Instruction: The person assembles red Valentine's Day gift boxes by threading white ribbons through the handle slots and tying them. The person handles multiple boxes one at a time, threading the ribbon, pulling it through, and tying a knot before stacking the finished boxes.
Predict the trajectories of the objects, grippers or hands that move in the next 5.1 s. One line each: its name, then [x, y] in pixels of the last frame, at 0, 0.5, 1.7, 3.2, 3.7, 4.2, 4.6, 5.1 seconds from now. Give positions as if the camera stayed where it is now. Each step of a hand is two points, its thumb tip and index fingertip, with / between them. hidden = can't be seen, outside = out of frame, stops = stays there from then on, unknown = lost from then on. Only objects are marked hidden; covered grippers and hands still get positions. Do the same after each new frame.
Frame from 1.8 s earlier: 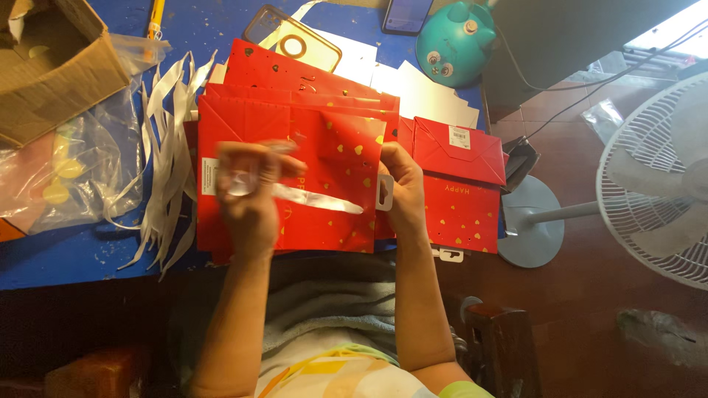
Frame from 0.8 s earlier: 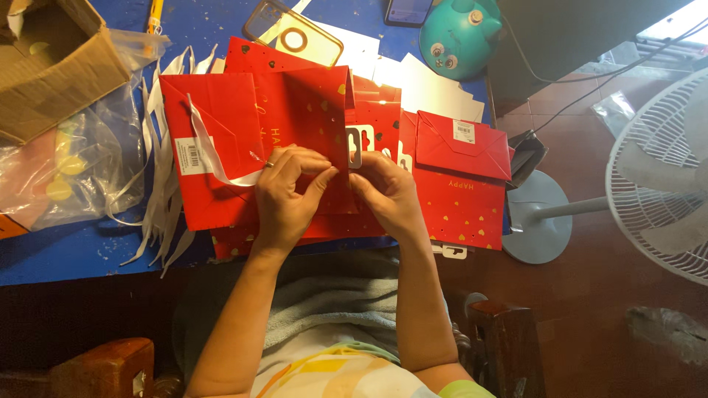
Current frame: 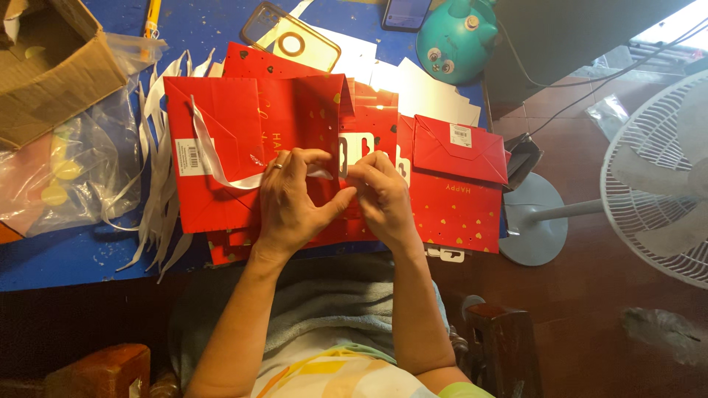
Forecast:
white ribbon: [227, 182] [226, 175] [245, 176] [341, 175] [335, 178] [337, 179] [351, 179] [360, 246]
left hand: [355, 190]/[326, 159] [333, 179]/[323, 181] [328, 179]/[318, 186] stops
right hand: [355, 184]/[345, 172] [366, 165]/[358, 158] [345, 179]/[349, 168] [352, 174]/[354, 169] [340, 179]/[341, 176] [337, 182]/[337, 169] [347, 177]/[349, 175] [340, 179]/[341, 173]

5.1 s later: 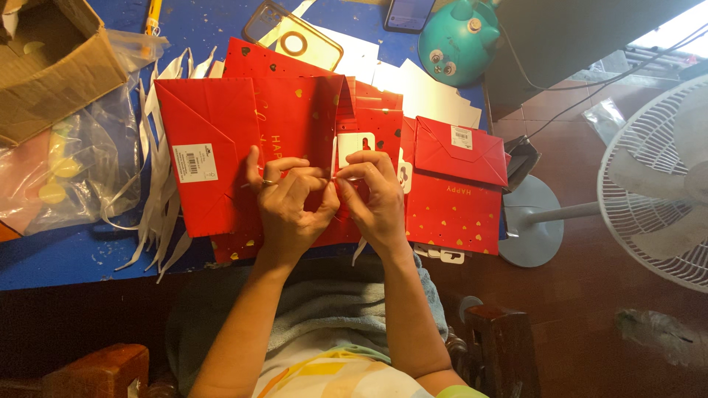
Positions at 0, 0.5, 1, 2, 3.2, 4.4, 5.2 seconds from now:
white ribbon: [360, 248] [362, 246] [356, 247] [358, 185] [362, 246] stops
left hand: [333, 183]/[322, 188] [333, 182]/[321, 186] [342, 183]/[328, 183] [343, 182]/[330, 179] [335, 180]/[325, 173] [334, 182]/[332, 176] [338, 180]/[331, 170]
right hand: [341, 180]/[342, 174] [340, 185]/[343, 173] [346, 179]/[350, 175] [344, 183]/[347, 172] [352, 184]/[348, 171] [356, 184]/[342, 170] [365, 180]/[350, 173]

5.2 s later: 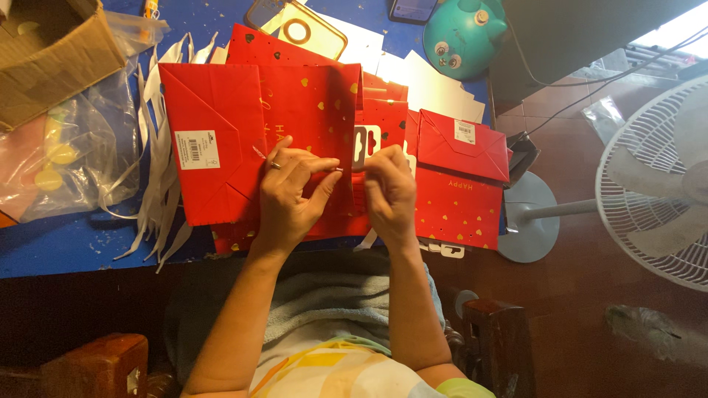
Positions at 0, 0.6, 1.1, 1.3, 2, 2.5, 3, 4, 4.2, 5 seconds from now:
red gift bag with gold hearts: [265, 142] [280, 123] [238, 124] [238, 124] [277, 130] [297, 134] [307, 136] [283, 158] [283, 158] [288, 138]
white ribbon: [366, 240] [410, 196] [323, 147] [206, 158] hidden hidden hidden hidden hidden hidden
left hand: [340, 173]/[334, 163] [356, 149]/[347, 136] [326, 227]/[339, 199] [198, 196]/[212, 177] [300, 169]/[249, 116] [296, 165]/[253, 117] [296, 165]/[261, 118] [375, 317]/[364, 294] [380, 306]/[368, 276] [367, 196]/[339, 140]
right hand: [367, 173]/[353, 166] [443, 163]/[452, 153] [296, 141]/[281, 125] [200, 66]/[183, 58] [336, 93]/[326, 82] [311, 126]/[310, 122] [304, 136]/[308, 134] [411, 277]/[384, 269] [410, 270]/[381, 261] [411, 235]/[388, 236]

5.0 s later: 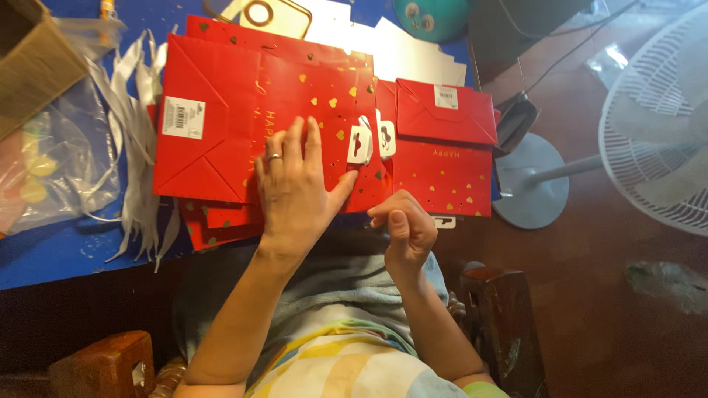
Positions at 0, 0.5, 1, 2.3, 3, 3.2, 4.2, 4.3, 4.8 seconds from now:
red gift bag with gold hearts: [265, 124] [251, 93] [279, 100] [270, 73] [246, 61] [247, 79] stops
white cardboard insert: hidden hidden hidden hidden hidden [273, 187] [430, 52] [429, 62] [426, 65]
left hand: [350, 175]/[312, 119] [260, 149]/[261, 135] [202, 58]/[194, 48] [143, 1]/outside outside [116, 34]/[113, 19] [390, 204]/[403, 190] [400, 207]/[413, 191] [401, 211]/[416, 197]
right hand: [395, 209]/[374, 213] [300, 175]/[289, 159] [242, 105]/[252, 97] [186, 24]/[164, 13] [277, 90]/[275, 82] [343, 131]/[343, 125] [429, 71]/[429, 73] [427, 64]/[427, 67] [438, 62]/[412, 60]

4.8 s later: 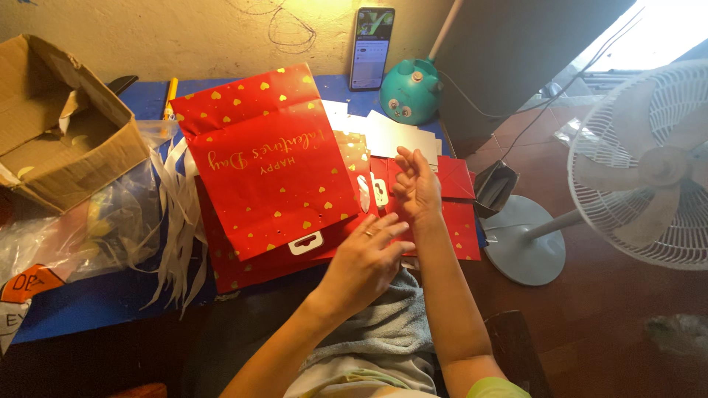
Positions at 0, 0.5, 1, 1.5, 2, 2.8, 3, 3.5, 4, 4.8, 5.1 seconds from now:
red gift bag with gold hearts: [269, 161] [275, 158] [295, 188] [298, 198] [371, 205] [437, 200] [437, 194] stops
red gift bag with dark hearts: hidden hidden hidden hidden [299, 207] [299, 207] [303, 204] [290, 199] stops
white ribbon: [363, 192] [363, 192] [363, 192] [363, 192] [363, 192] [363, 192] [363, 192] [346, 200] [339, 205] [327, 205] [318, 200]
left hand: [398, 257]/[409, 243] [232, 133]/[140, 96] [255, 151]/[197, 100] [253, 161]/[234, 134] [341, 197]/[325, 154] [357, 209]/[364, 191] [334, 196]/[339, 183] [338, 196]/[330, 195] [336, 195]/[327, 199] [320, 199]/[316, 203] [307, 200]/[305, 205]
right hand: [417, 140]/[397, 140] [328, 90]/[340, 64] [321, 136]/[335, 79] [349, 151]/[328, 132] [426, 154]/[411, 143] [467, 150]/[457, 146] [421, 169]/[411, 163] [358, 197]/[352, 179] [355, 193]/[353, 170] [328, 197]/[328, 185] [323, 200]/[327, 198]

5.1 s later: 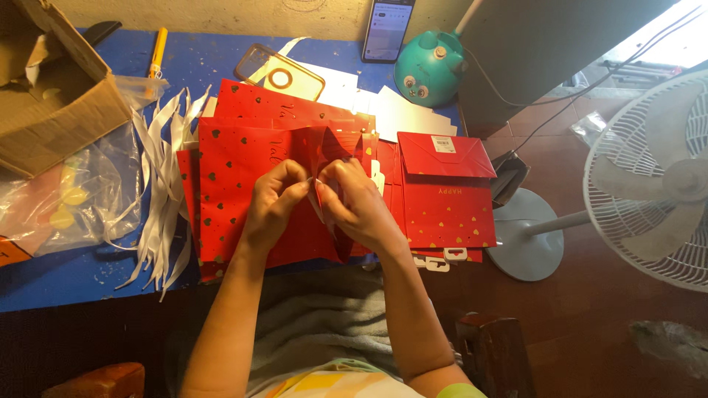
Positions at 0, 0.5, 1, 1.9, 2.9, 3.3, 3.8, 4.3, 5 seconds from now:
white ribbon: [315, 193] [320, 208] [326, 199] [310, 194] [299, 190] [297, 193] [301, 185] [294, 174] [282, 177]
left hand: [305, 184]/[302, 189] [304, 186]/[301, 191] [328, 185]/[321, 177] [328, 197]/[321, 186] [326, 188]/[323, 183] [309, 183]/[305, 185] [322, 189]/[319, 185] [322, 191]/[317, 171] [312, 186]/[308, 175]
right hand: [322, 186]/[327, 183] [324, 181]/[322, 178] [339, 180]/[341, 178] [338, 189]/[339, 189] stops

